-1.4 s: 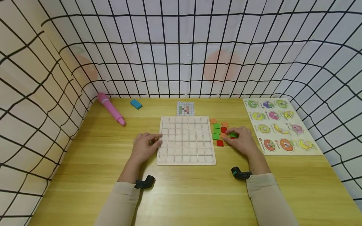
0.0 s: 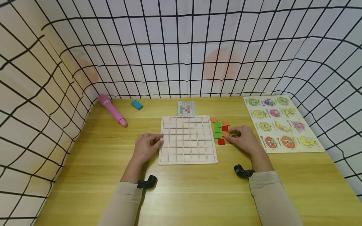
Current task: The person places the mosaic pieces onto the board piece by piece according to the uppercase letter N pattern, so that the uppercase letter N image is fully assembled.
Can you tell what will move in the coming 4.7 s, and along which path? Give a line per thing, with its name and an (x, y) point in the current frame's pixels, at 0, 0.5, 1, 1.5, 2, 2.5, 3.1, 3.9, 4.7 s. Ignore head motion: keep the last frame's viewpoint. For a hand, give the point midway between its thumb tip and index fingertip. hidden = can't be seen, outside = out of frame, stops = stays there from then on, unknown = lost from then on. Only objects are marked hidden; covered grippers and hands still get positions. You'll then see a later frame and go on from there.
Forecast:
orange square mosaic tile: (225, 134) (227, 129) (217, 122) (203, 122) (194, 129) stops
right hand: (229, 135) (230, 130) (219, 122) (206, 123) (197, 129) (196, 130) (196, 130) (223, 123) (230, 123)

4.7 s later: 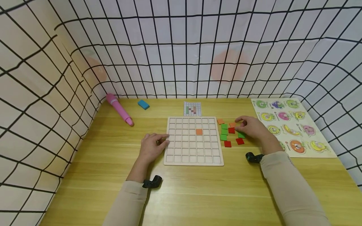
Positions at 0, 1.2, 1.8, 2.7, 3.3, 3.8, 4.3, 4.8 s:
orange square mosaic tile: (232, 125) (233, 125) (234, 125) (221, 126) (207, 131) (200, 137) stops
right hand: (237, 125) (235, 126) (236, 126) (224, 127) (211, 132) (203, 138) stops

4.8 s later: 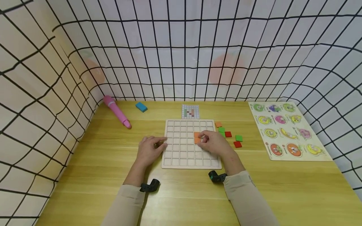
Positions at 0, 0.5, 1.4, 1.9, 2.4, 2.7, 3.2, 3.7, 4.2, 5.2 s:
orange square mosaic tile: (218, 124) (218, 124) (218, 124) (218, 124) (219, 125) (219, 125) (219, 125) (220, 124) (218, 125) (203, 146)
right hand: (200, 141) (200, 141) (223, 121) (225, 123) (222, 125) (221, 125) (221, 125) (222, 124) (219, 126) (206, 147)

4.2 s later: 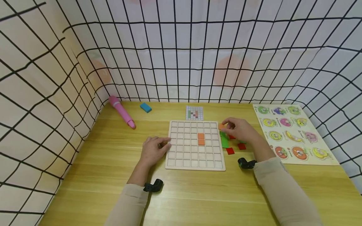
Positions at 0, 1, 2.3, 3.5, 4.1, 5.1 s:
orange square mosaic tile: (222, 127) (207, 147) (202, 149) stops
right hand: (223, 127) (210, 148) (205, 149) (234, 136) stops

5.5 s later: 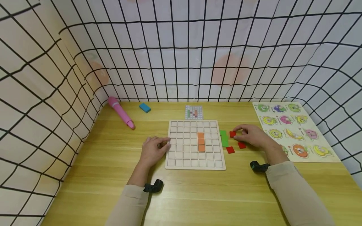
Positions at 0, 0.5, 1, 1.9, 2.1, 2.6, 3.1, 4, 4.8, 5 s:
red square mosaic tile: (232, 134) (229, 134) (222, 141) (202, 156) stops
right hand: (235, 134) (231, 135) (224, 142) (206, 157) (205, 158) (205, 156) (205, 156) (230, 146) (234, 148) (233, 149)

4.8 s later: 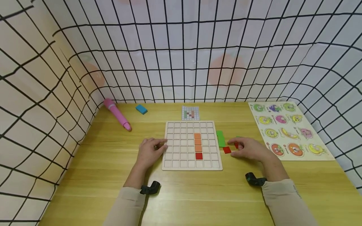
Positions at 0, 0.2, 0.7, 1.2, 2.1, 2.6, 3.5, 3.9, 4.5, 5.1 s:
red square mosaic tile: (227, 150) (227, 150) (227, 150) (227, 149) (227, 148) (218, 146) (197, 149) (191, 148) stops
right hand: (231, 148) (230, 149) (229, 149) (229, 149) (229, 149) (221, 148) (200, 150) (193, 149) (193, 149) (204, 145)

